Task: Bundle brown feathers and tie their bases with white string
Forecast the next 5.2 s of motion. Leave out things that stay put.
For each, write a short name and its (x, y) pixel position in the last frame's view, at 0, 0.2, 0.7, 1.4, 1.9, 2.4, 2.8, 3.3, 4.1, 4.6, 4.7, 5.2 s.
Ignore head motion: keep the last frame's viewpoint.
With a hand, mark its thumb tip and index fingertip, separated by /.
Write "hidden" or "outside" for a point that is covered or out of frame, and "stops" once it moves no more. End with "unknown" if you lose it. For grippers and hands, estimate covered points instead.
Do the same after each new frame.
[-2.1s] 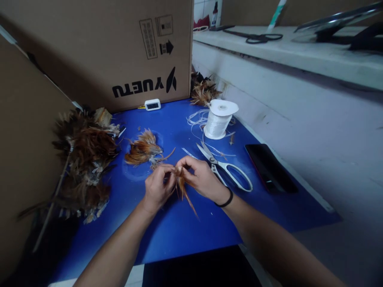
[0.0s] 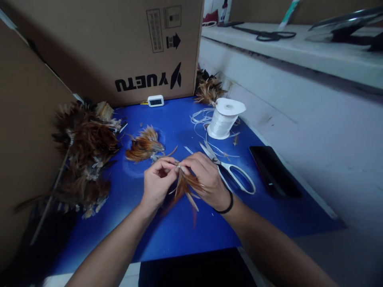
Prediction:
small bundle of brown feathers: (184, 183) (185, 182) (188, 183) (184, 183) (187, 183) (191, 172) (193, 175) (192, 172) (191, 169) (189, 169) (189, 168) (195, 177)
short piece of white string: (180, 167) (178, 166) (178, 167) (179, 168) (179, 168) (180, 166) (182, 167) (182, 164) (179, 160) (176, 158) (176, 158) (183, 170)
right hand: (184, 169)/(180, 171) (184, 169)/(180, 170) (186, 167)/(182, 168) (185, 167)/(183, 169) (183, 171)/(182, 169) (185, 168)/(182, 169) (186, 166)/(185, 169) (184, 167)/(182, 161) (184, 164)/(185, 160) (178, 176)/(178, 161) (182, 169)/(180, 158) (184, 164)/(183, 165)

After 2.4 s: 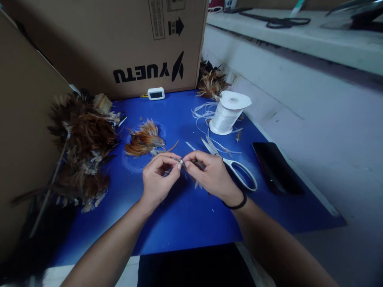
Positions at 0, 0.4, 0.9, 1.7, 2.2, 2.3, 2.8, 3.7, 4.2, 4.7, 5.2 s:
small bundle of brown feathers: (193, 168) (195, 171) (193, 168) (192, 165) (190, 164) (191, 164) (196, 173) (194, 168) (192, 164) (182, 151) (197, 150)
short piece of white string: (181, 162) (184, 163) (183, 160) (180, 156) (178, 153) (178, 154) (185, 165) (208, 155) (197, 170) (187, 185) (187, 185)
left hand: (181, 166)/(179, 164) (182, 166)/(183, 161) (180, 162)/(180, 162) (181, 162)/(179, 161) (180, 161)/(176, 159) (179, 161)/(177, 159) (184, 165)/(181, 166) (182, 164)/(180, 164) (180, 161)/(178, 162) (171, 155)/(168, 156) (180, 161)/(183, 160)
right hand: (186, 164)/(184, 165) (188, 162)/(187, 165) (185, 162)/(184, 156) (186, 160)/(186, 155) (180, 172)/(179, 157) (183, 165)/(182, 153) (186, 160)/(184, 161) (205, 143)/(205, 142) (184, 166)/(184, 156) (175, 171)/(173, 161) (184, 156)/(180, 158)

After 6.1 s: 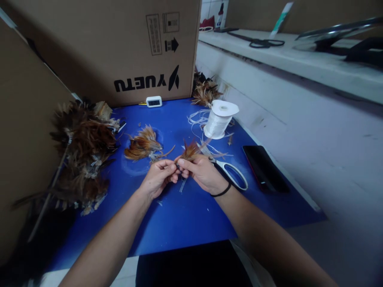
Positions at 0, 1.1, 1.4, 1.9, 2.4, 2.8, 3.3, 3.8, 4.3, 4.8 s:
left hand: (177, 165)/(176, 169) (170, 157)/(171, 161) (166, 155)/(168, 159) (174, 159)/(178, 164) (180, 164)/(182, 174) (181, 166)/(179, 173) (177, 163)/(178, 170) (179, 165)/(183, 172) (176, 163)/(177, 171) (179, 166)/(180, 175)
right hand: (179, 161)/(177, 164) (182, 158)/(185, 163) (182, 165)/(182, 164) (180, 160)/(181, 162) (179, 165)/(179, 167) (179, 167)/(178, 164) (176, 163)/(177, 164) (178, 163)/(184, 172) (176, 166)/(177, 161) (178, 165)/(177, 159)

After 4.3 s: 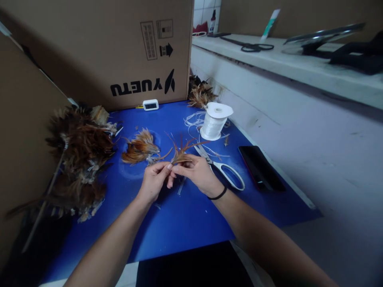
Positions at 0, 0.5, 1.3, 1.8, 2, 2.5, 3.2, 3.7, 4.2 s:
small bundle of brown feathers: (180, 155) (185, 157) (185, 159) (186, 165) (186, 166) (186, 165) (174, 151) (175, 149) hidden
short piece of white string: (181, 187) (181, 187) (181, 187) (181, 187) (181, 187) (181, 187) (182, 187) (177, 166) (174, 164)
left hand: (173, 165)/(175, 174) (176, 169)/(177, 178) (174, 168)/(179, 178) (178, 174)/(178, 181) (179, 175)/(181, 182) (178, 174)/(177, 182) (168, 165)/(169, 171) (169, 164)/(171, 170) unknown
right hand: (173, 169)/(174, 164) (175, 167)/(174, 161) (176, 168)/(180, 173) (178, 173)/(181, 174) (177, 173)/(180, 175) (178, 172)/(181, 175) (183, 182)/(182, 179) (181, 166)/(178, 167) (182, 164)/(175, 166)

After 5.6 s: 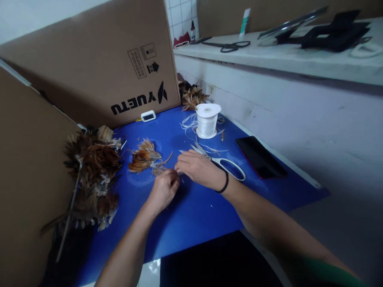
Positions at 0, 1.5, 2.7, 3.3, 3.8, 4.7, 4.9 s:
small bundle of brown feathers: (178, 173) (175, 158) (175, 159) (170, 158) (173, 158) (172, 161) (173, 162)
left hand: (178, 178)/(180, 186) (174, 173)/(177, 177) (171, 170)/(172, 170) (170, 171)/(172, 170) (173, 173)/(175, 171) (174, 180)/(180, 176) (174, 179)/(179, 174)
right hand: (178, 168)/(179, 171) (172, 166)/(175, 169) (171, 166)/(177, 168) (170, 165)/(176, 168) (173, 163)/(179, 165) stops

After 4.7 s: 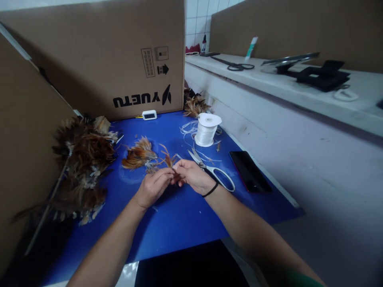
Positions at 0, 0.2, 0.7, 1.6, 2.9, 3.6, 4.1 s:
small bundle of brown feathers: (169, 163) (169, 164) (174, 175) (174, 176) (171, 181) (173, 175) (174, 177)
left hand: (168, 181)/(175, 178) (168, 180)/(174, 177) (171, 173)/(170, 174) (176, 176)/(171, 175) (174, 182)/(173, 180) (173, 177)/(171, 175) (173, 176)/(170, 175)
right hand: (172, 167)/(176, 170) (172, 165)/(175, 169) (174, 169)/(176, 172) (177, 173)/(177, 169) (171, 180)/(171, 187) (176, 168)/(170, 165) (175, 173)/(171, 175)

